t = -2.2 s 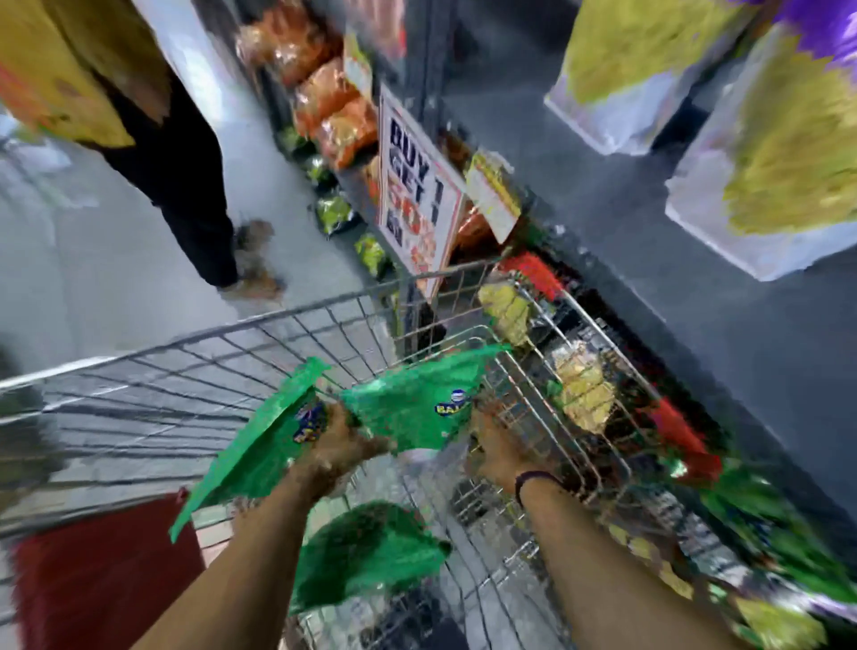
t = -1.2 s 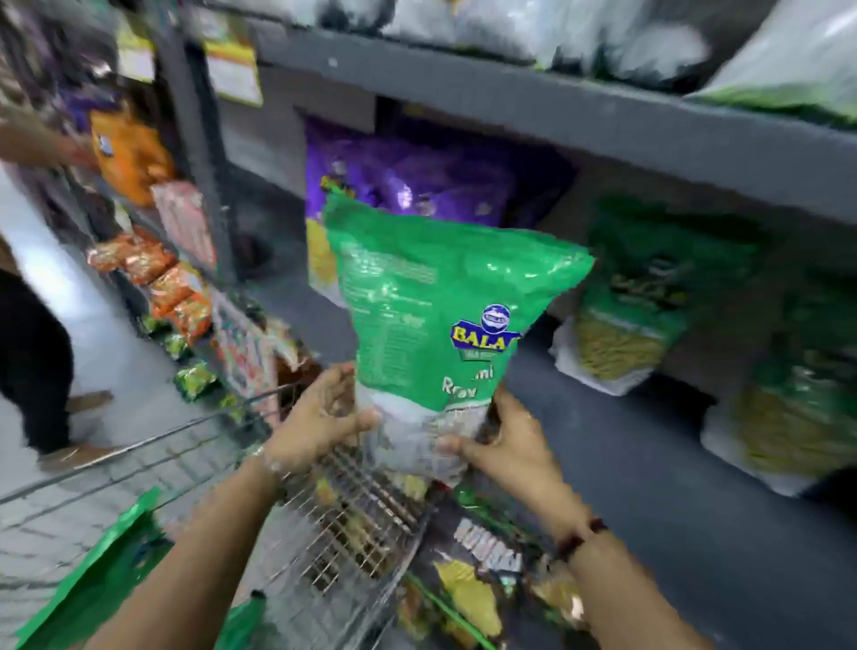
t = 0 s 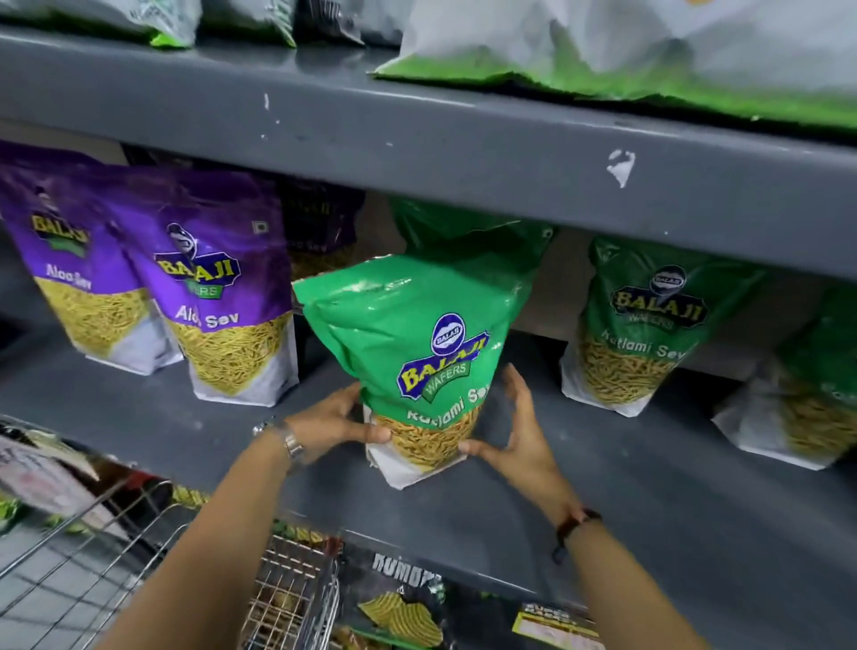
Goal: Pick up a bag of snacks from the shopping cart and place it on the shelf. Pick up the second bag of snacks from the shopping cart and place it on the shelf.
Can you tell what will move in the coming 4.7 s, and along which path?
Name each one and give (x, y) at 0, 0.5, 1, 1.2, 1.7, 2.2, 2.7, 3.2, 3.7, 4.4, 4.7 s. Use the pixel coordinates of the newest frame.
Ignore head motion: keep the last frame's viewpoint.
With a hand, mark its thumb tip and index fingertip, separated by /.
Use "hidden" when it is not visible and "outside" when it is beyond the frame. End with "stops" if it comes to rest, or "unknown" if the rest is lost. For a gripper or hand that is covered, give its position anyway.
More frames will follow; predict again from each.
green Balaji Ratlami Sev bag: (422, 362) (417, 334) (396, 339) stops
green Balaji Ratlami Sev bag: outside outside outside outside outside (121, 595) (606, 385) (612, 381) (607, 414) (609, 381) (609, 376)
left hand: (398, 447)/(402, 398) (407, 422)/(378, 368) outside outside outside outside (550, 472)/(526, 424) (580, 472)/(537, 430) (595, 483)/(557, 407) (587, 461)/(535, 397) (587, 460)/(543, 409)
right hand: (453, 449)/(495, 369) (406, 445)/(462, 377) outside outside outside outside (617, 510)/(616, 446) (632, 519)/(631, 420) (650, 511)/(657, 484) (627, 511)/(678, 430) (603, 499)/(637, 440)

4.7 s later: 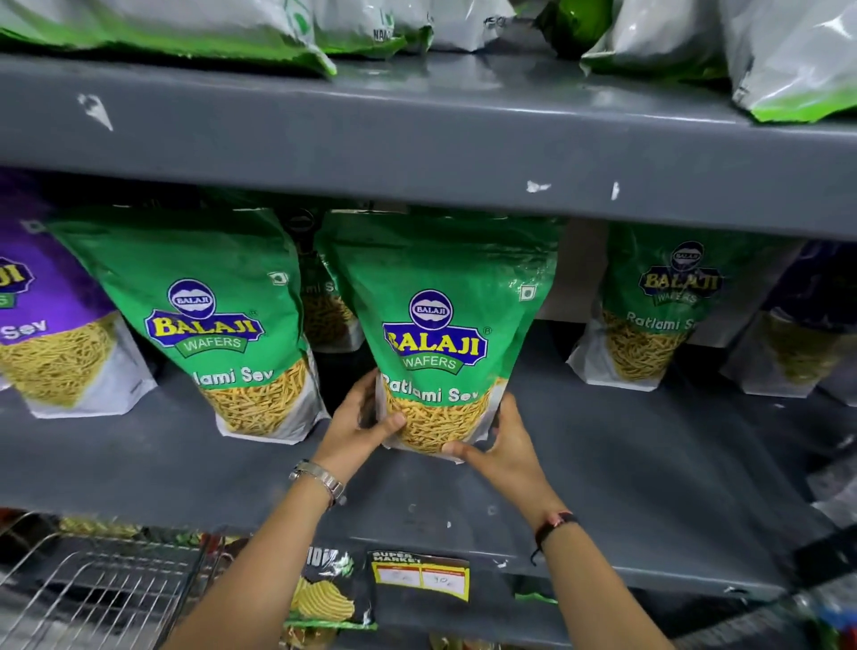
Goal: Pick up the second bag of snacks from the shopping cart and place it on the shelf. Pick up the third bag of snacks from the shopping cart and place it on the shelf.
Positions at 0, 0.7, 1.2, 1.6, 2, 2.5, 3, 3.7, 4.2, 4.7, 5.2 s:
green Balaji Ratlami Sev bag: (437, 332) (419, 332) stops
green Balaji Ratlami Sev bag: outside outside outside outside outside (599, 435) (631, 379) (654, 402) (625, 373) (613, 371) (696, 379)
left hand: (416, 412)/(387, 373) outside outside outside outside (592, 528)/(524, 423) (596, 437)/(537, 380) (666, 487)/(590, 384) (654, 495)/(557, 395) (629, 487)/(563, 402) (704, 500)/(631, 418)
right hand: (439, 445)/(472, 388) outside/(17, 627) outside outside outside (583, 534)/(613, 457) (680, 431)/(658, 386) (647, 476)/(663, 425) (624, 468)/(661, 402) (620, 483)/(662, 425) (692, 496)/(736, 447)

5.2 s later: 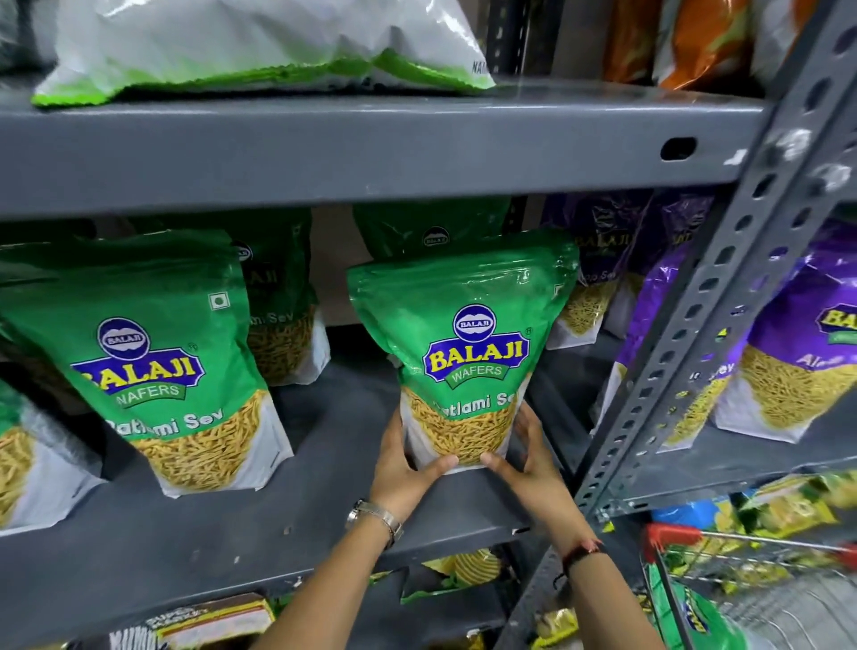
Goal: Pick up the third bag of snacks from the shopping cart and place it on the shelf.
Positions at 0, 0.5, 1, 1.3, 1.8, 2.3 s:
green Balaji Ratlami Sev bag: (29, 466) (29, 466) (29, 466) (29, 466) (29, 466) outside
green Balaji Ratlami Sev bag: (154, 365) (154, 365) (181, 364) (198, 374) (218, 370) (218, 370)
green Balaji Ratlami Sev bag: (466, 348) (491, 355) stops
left hand: (465, 458)/(419, 399) (277, 525)/(246, 501) (217, 495)/(177, 439) (227, 508)/(185, 450) (22, 551)/outside outside
right hand: (476, 456)/(512, 401) (338, 500)/(349, 473) (264, 479)/(281, 435) (274, 488)/(294, 438) (80, 554)/(107, 497) (6, 537)/(64, 454)

